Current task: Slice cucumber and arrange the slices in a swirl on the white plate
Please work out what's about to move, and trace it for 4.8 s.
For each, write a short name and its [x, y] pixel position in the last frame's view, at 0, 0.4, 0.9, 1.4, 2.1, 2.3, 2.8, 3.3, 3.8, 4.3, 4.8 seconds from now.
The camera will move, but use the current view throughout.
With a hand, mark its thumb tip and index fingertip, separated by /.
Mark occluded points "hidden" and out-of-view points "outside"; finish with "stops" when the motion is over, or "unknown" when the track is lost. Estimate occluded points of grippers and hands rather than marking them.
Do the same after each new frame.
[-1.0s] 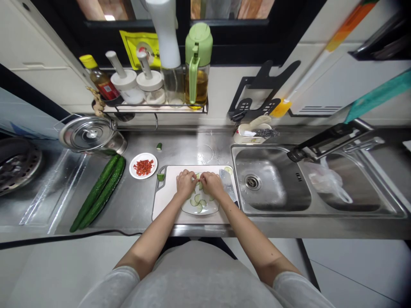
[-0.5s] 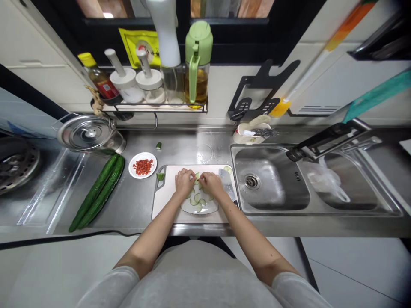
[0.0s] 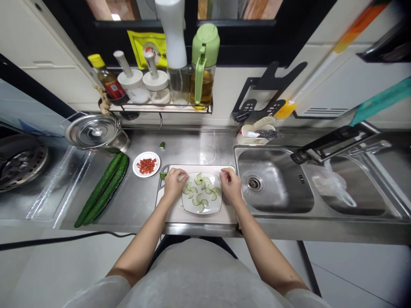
left hand: [187, 175]/[185, 174] [167, 182]/[167, 182] [139, 169]/[138, 168] [146, 164]/[147, 163] [149, 164]/[150, 163] [147, 164]/[149, 163] [150, 166]/[150, 162] [149, 166]/[149, 164] [147, 159]/[146, 159] [179, 184]/[179, 183] [205, 211]/[205, 206]
right hand: [222, 174]/[221, 171] [239, 184]/[239, 181] [236, 186]/[236, 183] [237, 189]/[237, 186] [233, 188]/[234, 185] [233, 188]/[233, 185] [233, 189]/[233, 186] [232, 191]/[232, 187] [231, 191]/[231, 187] [217, 199]/[216, 198] [207, 211]/[207, 211]

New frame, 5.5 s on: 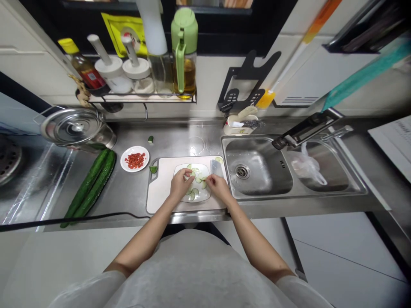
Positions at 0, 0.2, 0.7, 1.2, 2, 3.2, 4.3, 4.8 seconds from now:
left hand: [194, 177]/[192, 173] [198, 177]/[196, 175] [200, 178]/[198, 177] [201, 178]/[198, 177] [175, 173]/[173, 172] [132, 159]/[133, 158] [143, 156]/[142, 157] [189, 193]/[188, 194]
right hand: [207, 180]/[206, 182] [205, 180]/[204, 181] [204, 179]/[204, 180] [204, 179]/[203, 178] [220, 175]/[219, 174] [220, 174]/[220, 172] [210, 176]/[210, 175] [197, 197]/[196, 196]

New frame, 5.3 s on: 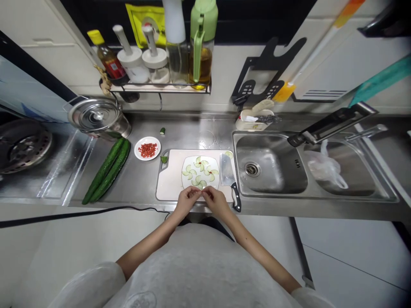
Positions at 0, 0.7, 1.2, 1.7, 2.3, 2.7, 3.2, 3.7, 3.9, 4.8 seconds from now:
red chili piece: [202, 192] [199, 184] stops
left hand: [201, 192]/[200, 192] [194, 182]/[193, 181] [198, 181]/[196, 182] [198, 182]/[197, 183] [198, 181]/[197, 182] [189, 178]/[189, 178] [175, 174]/[176, 173] [149, 156]/[149, 156] [144, 151]/[144, 151] [146, 145]/[146, 145]
right hand: [204, 192]/[202, 193] [204, 184]/[203, 185] [202, 182]/[202, 184] [202, 182]/[202, 183] [203, 181]/[203, 182] [221, 176]/[220, 178] [229, 174]/[229, 176] [231, 170]/[232, 172] [231, 169]/[233, 170] [232, 169]/[234, 167]

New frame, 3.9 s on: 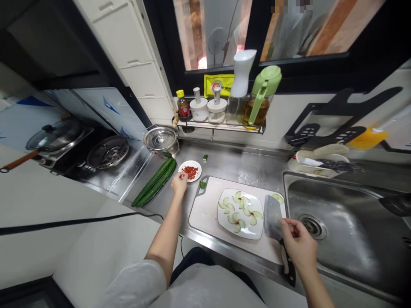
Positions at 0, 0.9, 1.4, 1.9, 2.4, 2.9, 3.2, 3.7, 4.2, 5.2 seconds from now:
red chili piece: hidden hidden hidden [234, 232] [232, 234] [267, 213] [237, 206] [225, 205] stops
left hand: [187, 174]/[186, 174] [188, 168]/[189, 169] [203, 180]/[203, 180] [230, 231]/[231, 233] [229, 233]/[230, 235] [220, 210]/[220, 209] [217, 199]/[216, 198] [221, 203]/[219, 202] stops
right hand: [281, 221]/[283, 222] [283, 220]/[285, 219] [277, 221]/[276, 219] [235, 234]/[236, 236] [233, 235]/[233, 238] [268, 214]/[266, 216] [238, 206]/[237, 208] [228, 205]/[228, 208] [228, 205]/[227, 207] [228, 205]/[229, 205]

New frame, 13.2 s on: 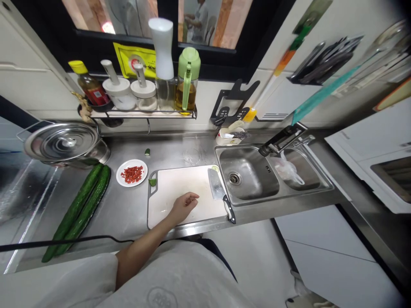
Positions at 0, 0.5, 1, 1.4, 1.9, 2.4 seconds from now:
empty white square plate: hidden hidden [279, 212] [223, 181] [196, 157] [194, 156]
left hand: [198, 201]/[198, 198] [195, 200]/[196, 197] [182, 200]/[181, 197] [178, 200]/[177, 198] [175, 204]/[173, 203] [174, 202]/[172, 202]

